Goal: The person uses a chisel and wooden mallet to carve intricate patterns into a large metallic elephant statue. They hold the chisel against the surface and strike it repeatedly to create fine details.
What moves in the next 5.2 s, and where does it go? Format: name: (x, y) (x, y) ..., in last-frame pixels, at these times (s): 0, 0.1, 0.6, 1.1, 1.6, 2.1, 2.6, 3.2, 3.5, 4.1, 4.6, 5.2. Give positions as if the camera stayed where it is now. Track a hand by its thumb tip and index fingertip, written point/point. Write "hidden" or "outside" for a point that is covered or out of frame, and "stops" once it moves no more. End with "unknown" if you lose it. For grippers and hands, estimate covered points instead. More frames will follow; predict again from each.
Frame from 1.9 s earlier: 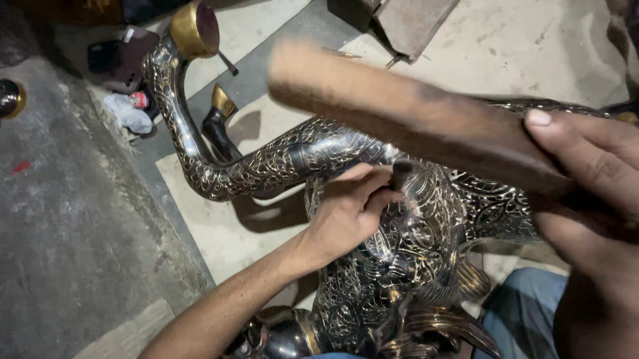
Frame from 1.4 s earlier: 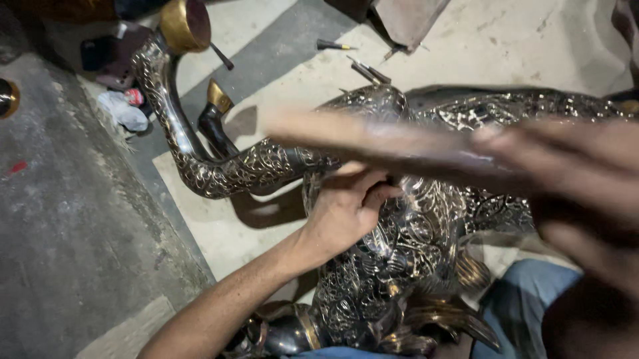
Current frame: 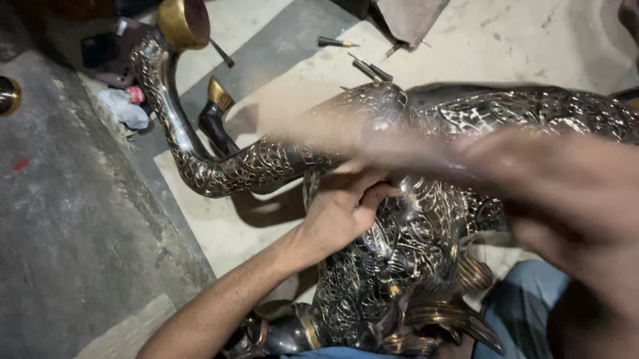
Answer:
wooden stick mallet: (414, 148) (422, 129) (415, 108) (423, 124) (414, 159) (479, 124) (547, 108) (452, 134) (474, 102) (481, 111) (462, 133) (466, 110)
dark metal chisel: hidden (398, 174) (400, 170) (386, 164) (372, 157) (357, 151) (406, 157) (402, 162) (412, 158) (410, 158) (381, 141) (388, 147)
left hand: (384, 192)/(389, 181) (383, 187)/(389, 177) (387, 187)/(395, 171) (372, 193)/(392, 169) (378, 187)/(392, 178) (375, 170)/(374, 157) (391, 182)/(397, 151) (382, 178)/(403, 153) (385, 179)/(402, 155) (387, 182)/(400, 164) (373, 165)/(378, 152) (381, 170)/(390, 156)
right hand: (529, 222)/(491, 161) (534, 219)/(506, 179) (491, 221)/(510, 141) (535, 223)/(509, 157) (525, 220)/(494, 156) (472, 204)/(503, 163) (488, 187)/(532, 152) (510, 203)/(519, 156) (514, 202)/(507, 153) (540, 235)/(522, 181) (489, 193)/(518, 132) (489, 193)/(535, 129)

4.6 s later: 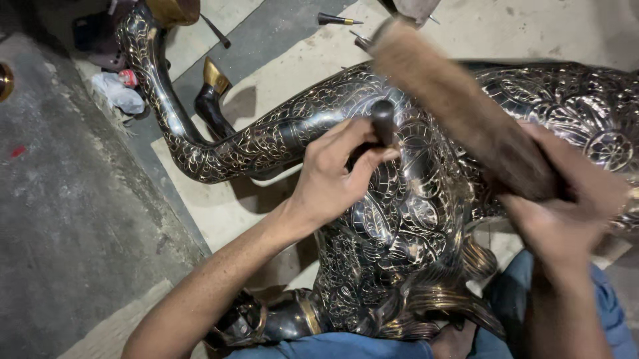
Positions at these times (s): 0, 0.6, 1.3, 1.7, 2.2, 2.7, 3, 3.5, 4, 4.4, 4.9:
wooden stick mallet: (469, 115) (475, 91) (425, 99) (431, 99) (427, 102) (437, 56) (421, 123) (415, 114) (431, 72) (451, 79) (438, 64)
dark metal chisel: (384, 125) (391, 130) (397, 137) (399, 140) (396, 144) (397, 139) (397, 140) (397, 142) (397, 143) (404, 142) (402, 141)
left hand: (376, 150)/(381, 136) (384, 155)/(393, 140) (391, 156)/(400, 146) (387, 155)/(395, 141) (386, 160)/(392, 153) (385, 158)/(393, 153) (387, 158)/(394, 152) (392, 156)/(396, 157) (385, 159)/(396, 143) (384, 162)/(397, 142) (372, 165)/(392, 143)
right hand: (496, 178)/(529, 114) (496, 178)/(548, 110) (512, 132)/(459, 67) (542, 162)/(478, 84) (525, 155)/(482, 67) (552, 178)/(517, 105) (547, 176)/(501, 104) (528, 185)/(506, 96) (547, 212)/(508, 133) (552, 183)/(543, 102) (516, 171)/(518, 97)

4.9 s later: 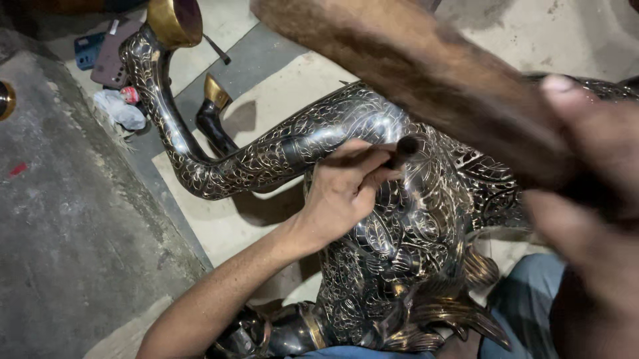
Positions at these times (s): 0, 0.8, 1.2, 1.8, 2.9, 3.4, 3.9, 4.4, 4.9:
wooden stick mallet: (434, 80) (425, 110) (420, 141) (550, 94) (413, 168) (396, 153) (383, 138) (411, 149) (375, 119)
dark metal chisel: (401, 153) (402, 155) (396, 150) (388, 142) hidden hidden hidden hidden hidden
left hand: (372, 176)/(391, 154) (372, 175)/(392, 155) (370, 178)/(394, 155) (388, 161)/(392, 148) (375, 183)/(374, 163) (377, 171)/(383, 159) (377, 168)/(367, 189) (374, 179)/(385, 174) (387, 163)/(392, 158)
right hand: (515, 181)/(514, 111) (536, 227)/(510, 138) (538, 230)/(538, 155) (497, 185)/(540, 161) (480, 168)/(513, 150) (480, 163)/(497, 153) (501, 152)/(527, 164) (483, 196)/(468, 157) (516, 205)/(463, 137)

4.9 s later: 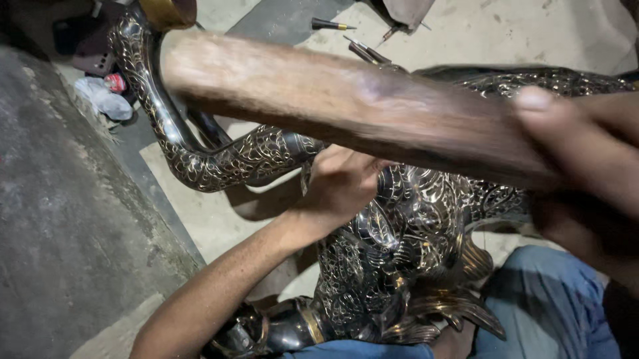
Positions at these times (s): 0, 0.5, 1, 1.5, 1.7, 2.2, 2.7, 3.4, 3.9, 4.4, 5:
wooden stick mallet: (374, 110) (377, 105) (398, 155) (390, 142) (404, 145) (410, 130) (452, 62) (407, 78) (422, 112) (410, 85) (410, 120)
left hand: (383, 155)/(388, 151) (384, 156)/(384, 154) (365, 172)/(376, 164) (365, 165)/(370, 163) (380, 166)/(386, 162) (378, 158)/(388, 158) (386, 158)/(390, 149) (390, 155)/(399, 135) (375, 161)/(390, 137) (375, 159)/(401, 134) (379, 162)/(393, 136)
right hand: (513, 196)/(464, 128) (512, 198)/(478, 110) (513, 207)/(484, 156) (510, 196)/(484, 133) (503, 201)/(462, 139) (530, 204)/(508, 126) (518, 182)/(495, 91) (522, 187)/(499, 105) (521, 184)/(501, 101) (534, 191)/(519, 112) (522, 200)/(497, 125)

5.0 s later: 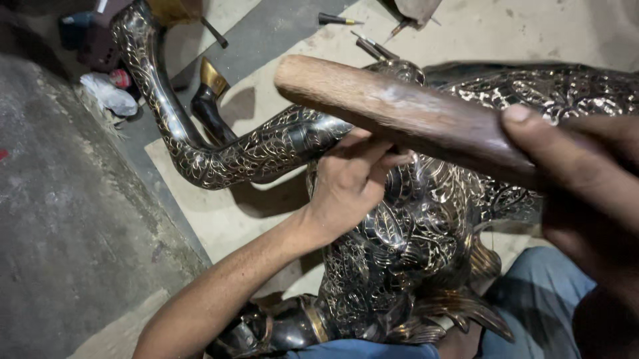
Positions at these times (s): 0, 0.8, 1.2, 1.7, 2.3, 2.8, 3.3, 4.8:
wooden stick mallet: (419, 120) (402, 121) (522, 108) (584, 186) (593, 204) (591, 210) (621, 239) (615, 204)
dark metal chisel: hidden hidden (377, 132) (424, 172) (432, 180) (434, 206) (452, 211) (455, 216)
left hand: (386, 161)/(401, 136) (386, 158)/(399, 144) (392, 166)/(389, 139) (414, 204)/(422, 159) (412, 212)/(427, 168) (414, 226)/(434, 194) (418, 212)/(456, 197) (412, 209)/(451, 201)
right hand: (533, 203)/(510, 126) (544, 218)/(515, 138) (484, 177)/(518, 162) (523, 189)/(566, 172) (561, 211)/(585, 181) (546, 217)/(555, 206) (556, 206)/(565, 201) (576, 192)/(570, 188)

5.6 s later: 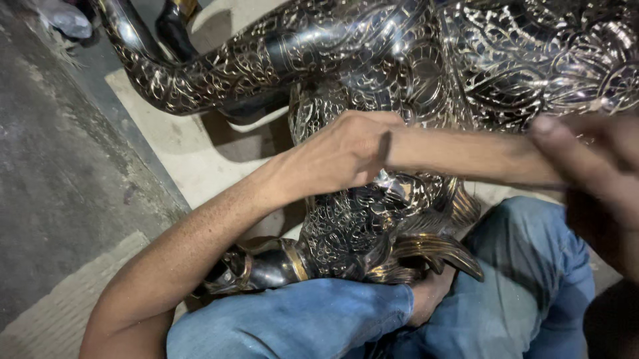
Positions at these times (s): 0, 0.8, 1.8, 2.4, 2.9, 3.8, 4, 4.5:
wooden stick mallet: (489, 158) (492, 148) (505, 128) (482, 136) (515, 118) (598, 157) (542, 92) (515, 127)
dark metal chisel: hidden hidden (431, 152) (430, 149) (429, 147) (422, 143) (427, 142) (425, 134)
left hand: (381, 159)/(399, 155) (380, 152)/(432, 133) (390, 149)/(441, 130) (378, 157)/(431, 113) (378, 150)/(425, 135) (385, 151)/(410, 135) (386, 156)/(405, 143) (401, 153)/(417, 125)
right hand: (556, 190)/(552, 155) (568, 193)/(530, 157) (560, 181)/(568, 130) (558, 178)/(574, 123) (575, 159)/(594, 126) (558, 185)/(572, 107) (565, 180)/(583, 107) (548, 188)/(594, 118)

